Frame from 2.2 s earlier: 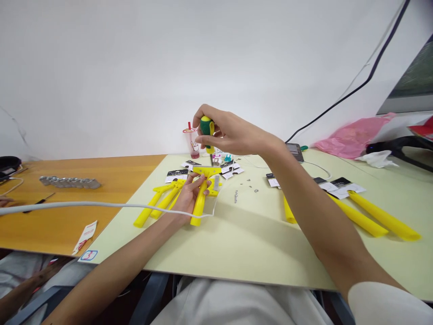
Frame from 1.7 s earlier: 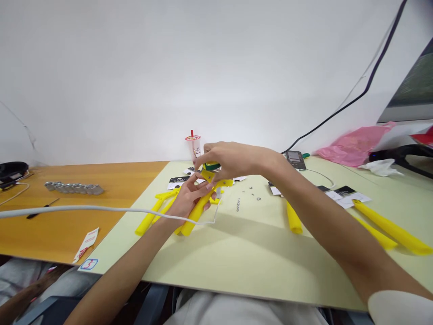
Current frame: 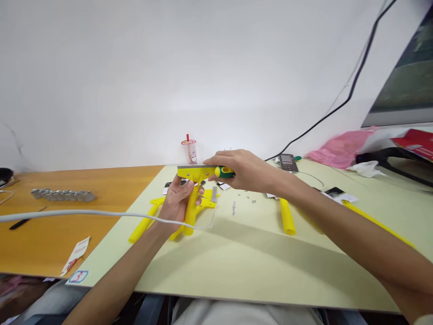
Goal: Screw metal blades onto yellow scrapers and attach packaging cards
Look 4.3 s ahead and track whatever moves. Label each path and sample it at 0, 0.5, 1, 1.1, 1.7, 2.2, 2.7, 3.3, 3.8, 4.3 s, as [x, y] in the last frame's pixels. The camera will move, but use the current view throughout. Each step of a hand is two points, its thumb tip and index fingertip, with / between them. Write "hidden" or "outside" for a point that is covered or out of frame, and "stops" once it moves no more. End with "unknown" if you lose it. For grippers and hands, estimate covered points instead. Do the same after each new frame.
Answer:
green and yellow screwdriver: [225, 172] [238, 165] [230, 167] [230, 168] [285, 162] [297, 175] [294, 172] [329, 70] [326, 66] [283, 91]
yellow scraper: [193, 200] [204, 178] [205, 160] [207, 159] [256, 179] [267, 188] [264, 184] [264, 84] [256, 83] [233, 119]
black and white packaging card: hidden hidden hidden hidden hidden [225, 180] [224, 175] [219, 144] [239, 126] [228, 110]
left hand: [197, 182]/[191, 171] [206, 151]/[208, 155] [213, 127]/[201, 144] [216, 127]/[206, 140] [259, 151]/[243, 155] [235, 165]/[228, 172] [223, 183]/[218, 176] [213, 153]/[218, 141] [222, 140]/[227, 143] [221, 130]/[223, 133]
right hand: [213, 178]/[204, 168] [214, 166]/[221, 151] [203, 169]/[226, 167] [204, 170]/[223, 166] [260, 156]/[264, 163] [274, 163]/[279, 170] [272, 158]/[282, 165] [303, 30]/[326, 61] [300, 25]/[313, 65] [248, 80]/[268, 97]

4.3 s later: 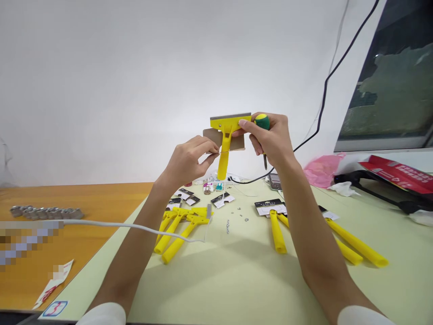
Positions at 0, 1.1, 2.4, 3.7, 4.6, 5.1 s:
green and yellow screwdriver: [262, 129] [252, 137] [237, 145] [226, 162] [232, 156] [227, 162]
yellow scraper: [226, 146] [213, 167] [194, 174] [216, 166] [223, 160] [221, 166]
black and white packaging card: [222, 140] [209, 136] [194, 139] [192, 156] [202, 152] [202, 152]
left hand: [216, 154]/[217, 156] [208, 140]/[204, 135] [200, 137]/[196, 136] [190, 132]/[204, 142] [205, 152]/[203, 145] [206, 146]/[205, 144]
right hand: [236, 119]/[253, 132] [229, 126]/[234, 136] [210, 155]/[222, 156] [212, 175]/[213, 168] [217, 172]/[232, 164] [214, 172]/[212, 156]

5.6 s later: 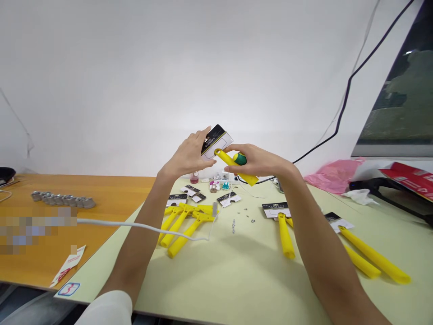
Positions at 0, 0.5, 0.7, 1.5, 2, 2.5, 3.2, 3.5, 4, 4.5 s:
green and yellow screwdriver: [240, 160] [244, 152] [245, 150] [235, 152] [260, 140] [270, 179] [283, 197] [270, 190] [201, 206] [205, 201]
yellow scraper: [231, 162] [231, 156] [232, 154] [224, 144] [240, 175] [267, 216] [281, 235] stops
black and white packaging card: [216, 142] [214, 133] [217, 131] [206, 115] [235, 143] [256, 191] [268, 211] stops
left hand: [215, 161]/[217, 129] [212, 149]/[214, 122] [214, 147]/[217, 122] [221, 123]/[220, 119] [239, 148]/[238, 145] [227, 168]/[223, 169] [186, 133]/[189, 142] [188, 139]/[187, 148] [193, 162]/[191, 161] [201, 165]/[200, 164]
right hand: [225, 169]/[221, 158] [222, 157]/[219, 150] [223, 154]/[220, 146] [223, 152]/[215, 125] [234, 148]/[239, 130] [259, 193]/[268, 189] [276, 208]/[280, 201] [267, 206]/[267, 195] [202, 231]/[202, 210] [203, 225]/[206, 207]

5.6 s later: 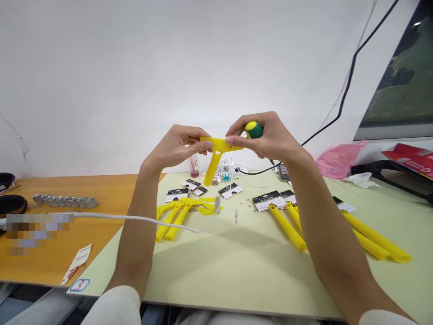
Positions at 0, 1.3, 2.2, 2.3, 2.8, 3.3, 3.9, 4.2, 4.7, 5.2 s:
green and yellow screwdriver: [255, 132] [262, 130] [256, 141] [254, 145] [253, 145] [252, 145] [242, 137] [248, 129] [251, 129] [266, 120]
yellow scraper: [215, 160] [243, 133] [239, 149] [239, 154] [235, 154] [236, 152] [239, 154] [243, 151] [245, 154] [256, 147]
metal scraper blade: [217, 205] [219, 203] [209, 164] [207, 157] [211, 144] [213, 141] [220, 126] [224, 121] [228, 122] [238, 111]
left hand: [216, 144]/[214, 147] [218, 211]/[210, 201] [210, 175]/[210, 172] [209, 161]/[209, 159] [215, 149]/[211, 147] [216, 146]/[212, 147] [220, 131]/[216, 132] [222, 128]/[216, 128] [223, 130]/[218, 128] [220, 173]/[215, 172]
right hand: [224, 139]/[230, 139] [236, 145]/[251, 142] [237, 160]/[248, 155] [239, 164]/[246, 157] [238, 163]/[246, 157] [235, 162]/[245, 155] [216, 135]/[228, 150] [218, 123]/[227, 142] [219, 121]/[228, 139] [235, 106]/[240, 128]

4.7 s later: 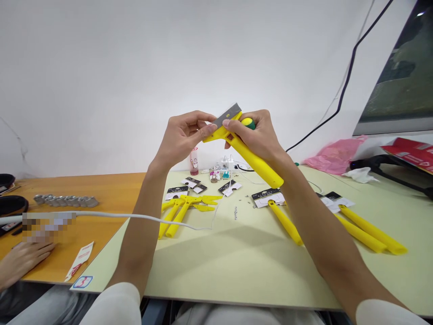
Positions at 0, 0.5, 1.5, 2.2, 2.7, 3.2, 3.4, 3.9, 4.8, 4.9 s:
green and yellow screwdriver: [249, 125] [264, 115] [268, 112] [258, 119] [254, 121] [242, 132] [240, 132] [242, 131] [239, 132] [239, 133]
yellow scraper: [244, 150] [253, 143] [257, 140] [250, 145] [249, 146] [242, 156] [241, 156] [240, 155] [233, 154] [232, 154]
metal scraper blade: [225, 117] [235, 106] [239, 104] [230, 115] [228, 118] [224, 124] [218, 133] [217, 131] [216, 121] [216, 121]
yellow blade clamp plate: hidden hidden [211, 157] [194, 114] [201, 113] [212, 127] stops
left hand: [222, 126]/[217, 124] [219, 170]/[215, 169] [212, 160]/[209, 159] [190, 118]/[200, 104] [209, 120]/[203, 99] [220, 134]/[217, 109] [222, 131]/[219, 120] [221, 127]/[220, 117] [221, 131]/[215, 127] [221, 133]/[215, 128]
right hand: [217, 117]/[226, 135] [233, 102]/[238, 124] [235, 101]/[242, 122] [230, 114]/[240, 130] [228, 119]/[237, 135] [219, 134]/[228, 148] [218, 134]/[227, 147] [218, 130]/[227, 145] [211, 130]/[219, 143] [211, 129]/[219, 144]

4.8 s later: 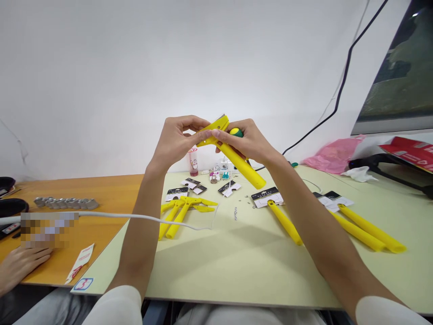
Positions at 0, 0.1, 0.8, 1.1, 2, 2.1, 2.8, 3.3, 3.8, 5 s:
left hand: [219, 133]/[213, 128] [219, 134]/[213, 129] [219, 140]/[214, 138] [219, 137]/[217, 137] [217, 138]/[208, 136] [217, 137]/[208, 134] [219, 140]/[209, 140] [215, 131]/[208, 135] stops
right hand: [209, 132]/[217, 145] [210, 131]/[218, 145] [211, 134]/[219, 151] [212, 132]/[219, 150] [212, 131]/[220, 147] [212, 130]/[221, 146] [212, 135]/[218, 147] [212, 134]/[219, 147] [212, 134]/[218, 151] [211, 143]/[216, 154]

